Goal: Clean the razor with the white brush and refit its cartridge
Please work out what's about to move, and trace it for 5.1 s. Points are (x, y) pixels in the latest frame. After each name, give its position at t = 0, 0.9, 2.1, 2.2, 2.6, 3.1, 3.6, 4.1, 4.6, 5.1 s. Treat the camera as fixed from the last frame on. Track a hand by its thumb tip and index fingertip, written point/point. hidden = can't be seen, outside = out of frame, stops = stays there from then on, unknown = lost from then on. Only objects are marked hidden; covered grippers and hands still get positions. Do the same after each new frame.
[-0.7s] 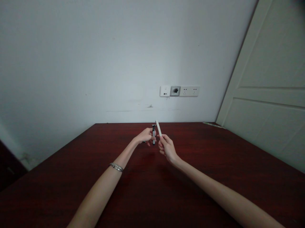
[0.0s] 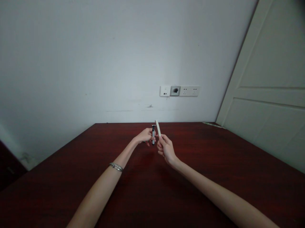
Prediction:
white and black razor handle: (153, 134) (154, 135) (155, 131) (154, 132) (151, 127) (148, 129) (150, 130) (150, 129) (152, 129) (153, 129)
white brush: (159, 132) (157, 134) (156, 136) (156, 135) (166, 127) (165, 130) (165, 128) (160, 130) (159, 130) (163, 130)
left hand: (155, 139)/(156, 136) (155, 140)/(156, 136) (155, 138)/(156, 135) (155, 135)/(155, 132) (148, 128)/(153, 126) (145, 128)/(150, 126) (146, 129)/(151, 127) (146, 130)/(152, 128) (146, 129)/(152, 128) (146, 128)/(153, 126)
right hand: (158, 137)/(157, 139) (156, 138)/(156, 140) (156, 143)/(155, 144) (157, 142)/(155, 144) (169, 126)/(169, 134) (167, 129)/(168, 132) (166, 127)/(167, 130) stops

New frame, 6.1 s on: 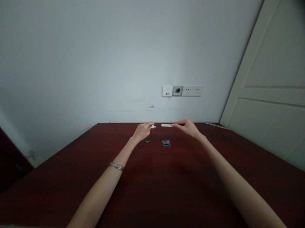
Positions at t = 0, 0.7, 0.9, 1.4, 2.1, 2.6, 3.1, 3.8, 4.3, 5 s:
white and black razor handle: (152, 127) (158, 134) (158, 135) (156, 133) (157, 134) (158, 133) (157, 134) (157, 134) (156, 131) (155, 131)
white brush: (171, 125) (167, 124) (164, 125) (173, 126) (165, 128) (164, 128) (161, 129) (161, 129) (156, 128) (167, 133)
left hand: (150, 127)/(154, 126) (161, 139)/(159, 136) (161, 140)/(159, 137) (159, 137)/(158, 135) (159, 139)/(159, 136) (160, 137)/(160, 134) (160, 136)/(160, 133) (160, 136)/(160, 133) (158, 135)/(160, 132) (152, 129)/(158, 128)
right hand: (173, 124)/(174, 128) (171, 122)/(172, 126) (167, 124)/(170, 127) (174, 129)/(172, 122) (166, 131)/(162, 124) (166, 130)/(161, 124) (164, 132)/(160, 125) (163, 132)/(158, 125) (161, 132)/(156, 125) (170, 134)/(171, 137)

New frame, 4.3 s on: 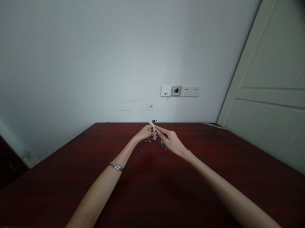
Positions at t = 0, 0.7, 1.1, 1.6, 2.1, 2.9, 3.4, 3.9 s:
white brush: (155, 128) (165, 133) (165, 137) (161, 136) (166, 128) (166, 128) (172, 125) (170, 127)
left hand: (157, 135)/(158, 133) (150, 129)/(157, 128) (150, 127)/(155, 126) (149, 127)/(154, 126) (155, 133)/(155, 131) (157, 140)/(156, 136) (155, 137)/(154, 135) (154, 135)/(152, 132)
right hand: (160, 133)/(155, 126) (168, 135)/(169, 138) (168, 138)/(167, 142) (166, 138)/(165, 141) (169, 130)/(167, 132) (168, 130)/(166, 131) (174, 127)/(173, 128) (170, 129)/(169, 124)

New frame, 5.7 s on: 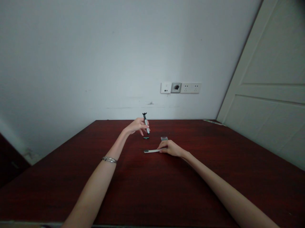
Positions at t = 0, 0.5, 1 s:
right hand: (159, 152)/(157, 150) (159, 152)/(157, 149) (168, 135)/(166, 135)

